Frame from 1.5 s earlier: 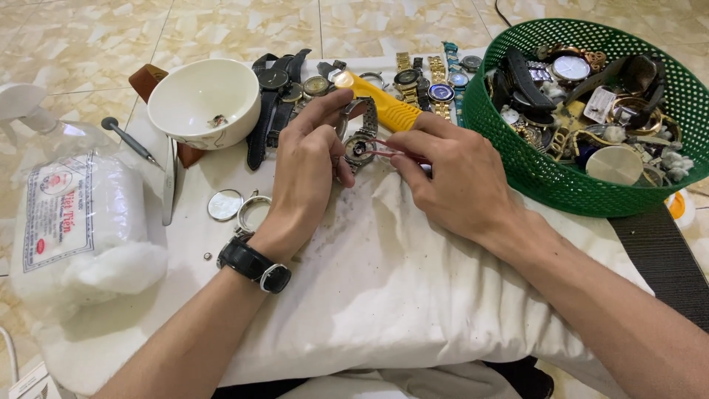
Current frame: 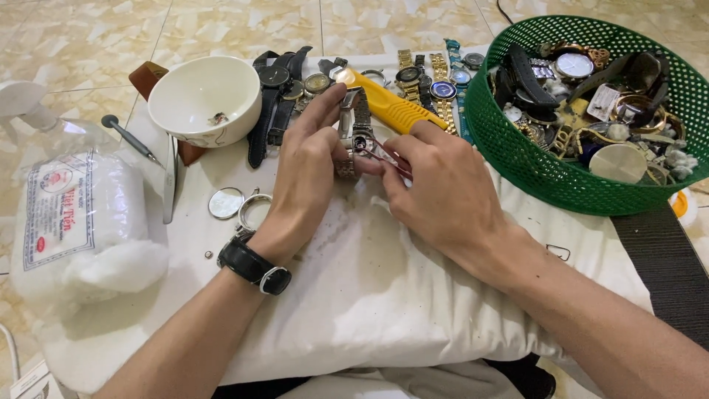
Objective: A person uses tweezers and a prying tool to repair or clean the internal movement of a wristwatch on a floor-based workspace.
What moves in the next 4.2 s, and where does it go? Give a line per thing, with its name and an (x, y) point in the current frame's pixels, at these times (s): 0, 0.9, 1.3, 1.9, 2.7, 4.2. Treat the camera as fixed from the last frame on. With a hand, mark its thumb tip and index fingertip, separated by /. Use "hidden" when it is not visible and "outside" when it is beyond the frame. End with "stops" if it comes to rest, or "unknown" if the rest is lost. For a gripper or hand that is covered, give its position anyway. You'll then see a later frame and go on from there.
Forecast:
red tweezers: (392, 163) (386, 168) (386, 165) (389, 163) (405, 160) (402, 150)
left hand: (332, 147)/(345, 88) (326, 146)/(343, 88) (330, 149)/(345, 89) (335, 147)/(341, 93) (348, 154)/(342, 96) (350, 164)/(351, 92)
right hand: (388, 163)/(386, 149) (380, 176)/(379, 163) (383, 176)/(382, 159) (385, 172)/(384, 150) (402, 163)/(400, 150) (402, 154)/(398, 142)

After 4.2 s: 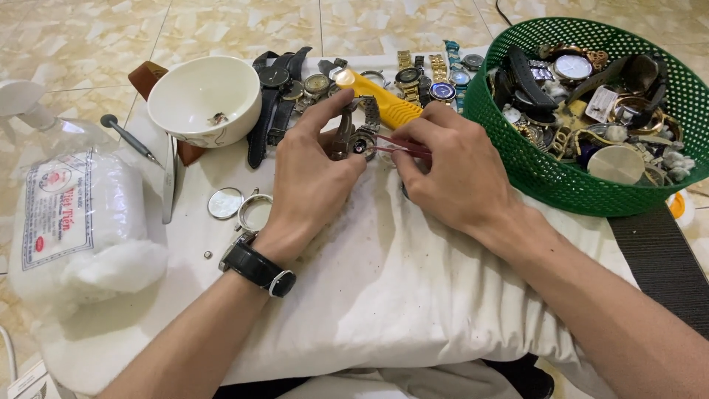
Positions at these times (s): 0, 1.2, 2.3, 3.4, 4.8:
right hand: (402, 154)/(399, 142) (399, 157)/(396, 147) (399, 152)/(387, 141) (392, 155)/(382, 141) (392, 140)/(390, 137)

